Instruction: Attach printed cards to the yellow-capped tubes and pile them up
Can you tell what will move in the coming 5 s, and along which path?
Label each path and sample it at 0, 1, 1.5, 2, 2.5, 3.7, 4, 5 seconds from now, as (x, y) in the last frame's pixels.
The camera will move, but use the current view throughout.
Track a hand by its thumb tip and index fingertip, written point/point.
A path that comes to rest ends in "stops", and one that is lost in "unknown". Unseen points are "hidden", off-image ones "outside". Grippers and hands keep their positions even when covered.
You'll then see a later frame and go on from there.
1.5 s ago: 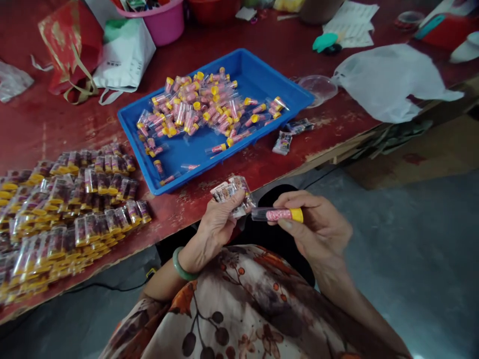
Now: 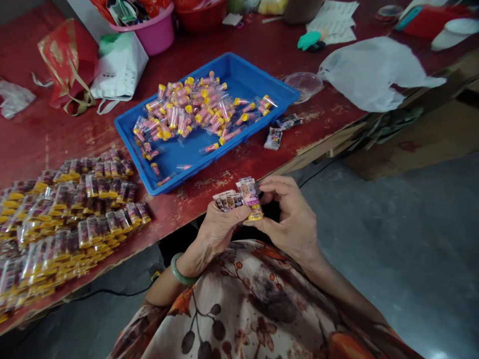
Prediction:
stack of printed card sleeves: (228, 200) (148, 216) (116, 190) (87, 168) (61, 147) (190, 192) stops
yellow-capped pink tube: (251, 199) (166, 210) hidden hidden hidden hidden hidden hidden
yellow-capped pink tube: (210, 149) (210, 149) (210, 149) (210, 149) (208, 153) (243, 198) (231, 207) (230, 197)
left hand: (252, 208)/(246, 199) (163, 211)/(174, 206) unknown
right hand: (250, 211)/(260, 190) (223, 221)/(222, 217) (230, 224)/(225, 223) (240, 214)/(239, 214) (206, 148)/(207, 150) (238, 194)/(236, 187) (228, 208)/(229, 202) (225, 202)/(229, 194)

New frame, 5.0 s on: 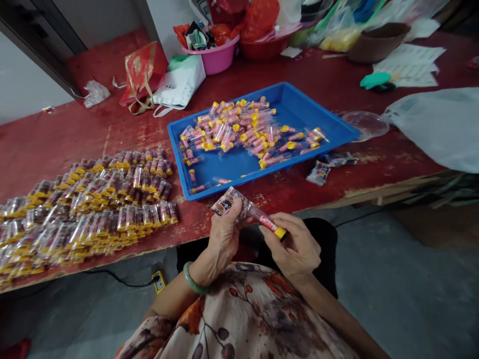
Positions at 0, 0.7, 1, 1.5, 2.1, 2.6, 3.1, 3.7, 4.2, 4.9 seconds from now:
stack of printed card sleeves: (229, 204) (233, 208) (235, 210) (235, 210) (236, 212) (237, 211) (247, 220) (241, 219) (243, 222) (240, 226)
yellow-capped pink tube: (266, 221) (272, 226) (268, 231) (282, 235) (273, 233) (262, 225) (264, 228) (259, 224) (262, 226) (258, 227)
left hand: (241, 199)/(238, 199) (247, 200)/(243, 206) (248, 201)/(245, 207) (246, 200)/(242, 205) (249, 203)/(245, 209) (257, 216)/(253, 214) (268, 234)/(267, 225) (261, 230)/(261, 225) (265, 232)/(266, 228) (261, 231)/(264, 230)
right hand: (264, 227)/(275, 221) (270, 231)/(282, 226) (267, 235)/(275, 229) (279, 240)/(291, 235) (272, 237)/(279, 234) (271, 242)/(269, 225) (265, 239)/(276, 230) (269, 240)/(267, 230) (275, 242)/(269, 234) (270, 241)/(263, 232)

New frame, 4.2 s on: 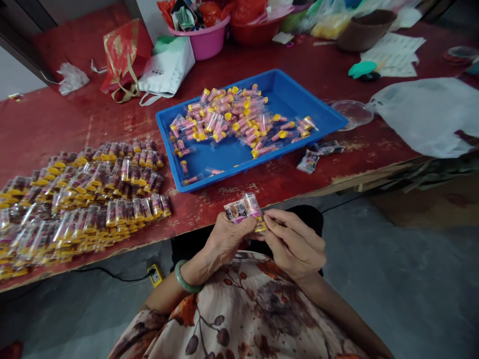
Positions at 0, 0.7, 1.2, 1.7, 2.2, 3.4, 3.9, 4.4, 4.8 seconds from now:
stack of printed card sleeves: (237, 210) (233, 214) (101, 145) (131, 161) (167, 181) (224, 193) (239, 195) (231, 191) (237, 194)
yellow-capped pink tube: (255, 213) (251, 214) (114, 143) hidden hidden hidden hidden hidden hidden
yellow-capped pink tube: (215, 172) (215, 172) (215, 172) (215, 172) (207, 175) (263, 208) (267, 205) (284, 221) (280, 221)
left hand: (259, 219)/(259, 215) (255, 218)/(257, 217) (129, 148)/(121, 158) (137, 145)/(130, 144) (178, 178)/(185, 180) (242, 199)/(233, 194) (255, 201)/(248, 196) (247, 192)/(239, 186) (254, 194)/(245, 194)
right hand: (268, 228)/(262, 220) (262, 228)/(256, 219) (278, 229)/(274, 227) (284, 223)/(282, 219) (209, 171)/(211, 169) (258, 201)/(253, 197) (253, 198)/(259, 193) (278, 225)/(273, 211) (270, 223)/(274, 214)

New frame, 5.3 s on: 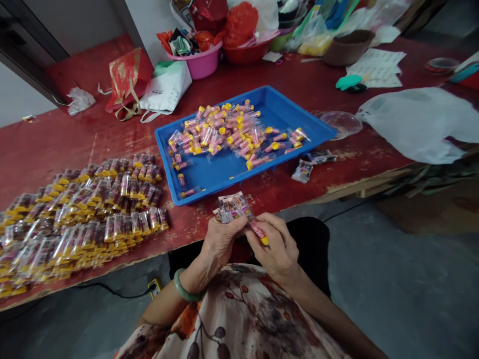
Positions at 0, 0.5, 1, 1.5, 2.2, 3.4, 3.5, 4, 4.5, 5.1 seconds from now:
stack of printed card sleeves: (230, 208) (233, 211) (235, 218) (234, 217) (205, 217) (135, 249) (134, 246) (155, 219) (202, 206) (218, 203)
yellow-capped pink tube: (257, 229) (250, 220) (251, 222) (250, 221) (212, 216) hidden hidden hidden hidden hidden
yellow-capped pink tube: hidden hidden hidden hidden hidden hidden hidden (186, 150) (231, 225) (259, 220)
left hand: (248, 216)/(242, 211) (252, 224)/(247, 213) (256, 234)/(253, 226) (254, 234)/(251, 221) (224, 230)/(222, 216) (136, 238)/(148, 246) (135, 238)/(146, 243) (162, 217)/(161, 211) (218, 207)/(211, 200) (230, 201)/(225, 201)
right hand: (250, 231)/(252, 224) (256, 232)/(259, 222) (263, 231)/(263, 229) (263, 233)/(256, 228) (227, 220)/(227, 203) unknown

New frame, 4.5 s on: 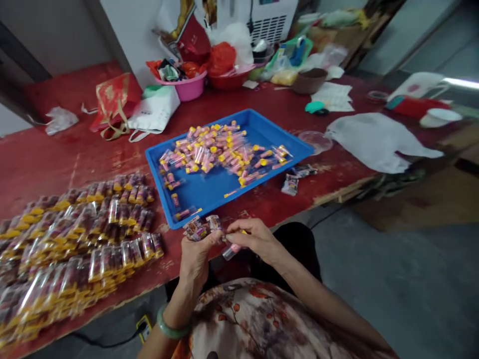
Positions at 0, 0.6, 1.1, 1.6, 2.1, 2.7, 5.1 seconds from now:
stack of printed card sleeves: (204, 229) (219, 225) (224, 227) (225, 230) (236, 247) (218, 245) hidden
yellow-capped pink tube: (235, 247) (264, 241) (265, 244) (252, 244) (256, 252) (237, 246) hidden
left hand: (221, 229)/(212, 222) (232, 223)/(226, 222) (242, 228)/(237, 228) (244, 237)/(241, 233) (260, 264)/(254, 247) (245, 259)/(242, 254) unknown
right hand: (227, 235)/(226, 236) (266, 242)/(266, 237) (259, 246)/(270, 241) (257, 263)/(258, 238) (251, 264)/(255, 235) (248, 257)/(248, 248) (335, 282)/(315, 253)

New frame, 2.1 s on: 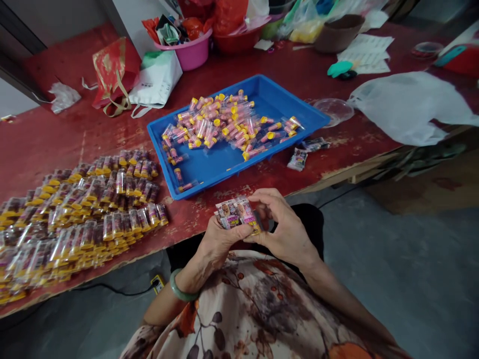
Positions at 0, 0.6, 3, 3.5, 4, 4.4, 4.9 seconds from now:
stack of printed card sleeves: (231, 212) (213, 211) hidden hidden hidden (313, 208) (291, 210)
yellow-capped pink tube: (249, 217) (231, 212) hidden hidden hidden hidden hidden
yellow-capped pink tube: hidden hidden (323, 232) (311, 216) (390, 240) (371, 247) (347, 239)
left hand: (252, 227)/(249, 213) (237, 222)/(236, 219) unknown
right hand: (244, 228)/(249, 201) (241, 221)/(242, 214) (326, 245)/(310, 221) (299, 220)/(305, 215) (400, 258)/(378, 236) (388, 263)/(372, 238) (347, 248)/(343, 226)

